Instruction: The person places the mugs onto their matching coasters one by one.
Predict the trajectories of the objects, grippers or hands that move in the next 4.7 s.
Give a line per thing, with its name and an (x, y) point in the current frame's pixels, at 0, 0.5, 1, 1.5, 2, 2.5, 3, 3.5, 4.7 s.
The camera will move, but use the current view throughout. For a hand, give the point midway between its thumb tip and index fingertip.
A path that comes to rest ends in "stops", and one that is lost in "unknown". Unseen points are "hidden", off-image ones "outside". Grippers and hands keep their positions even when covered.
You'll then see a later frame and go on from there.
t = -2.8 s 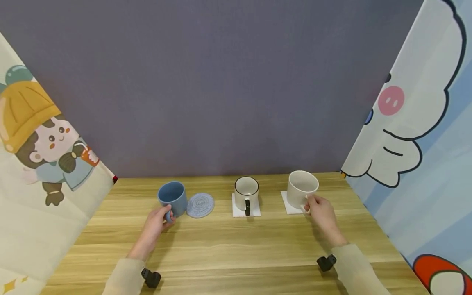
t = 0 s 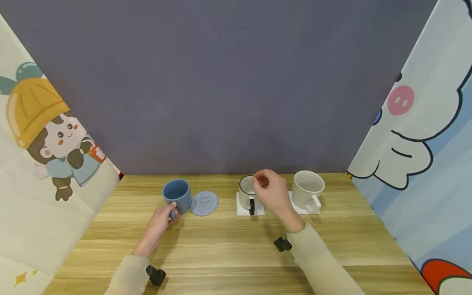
right hand: (255, 180) (241, 182) (228, 188) (219, 189) (214, 192) (216, 198) (216, 204) stops

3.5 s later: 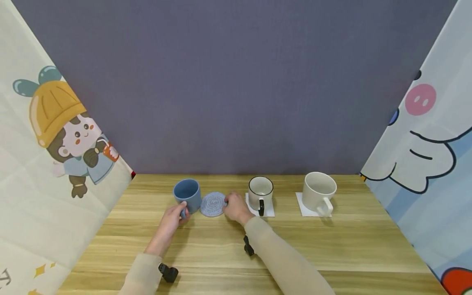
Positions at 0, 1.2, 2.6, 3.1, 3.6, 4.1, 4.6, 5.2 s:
blue mug: (187, 196) (190, 192) (201, 187) (206, 189) (210, 191) stops
left hand: (187, 210) (188, 206) (201, 200) (205, 201) (211, 204) stops

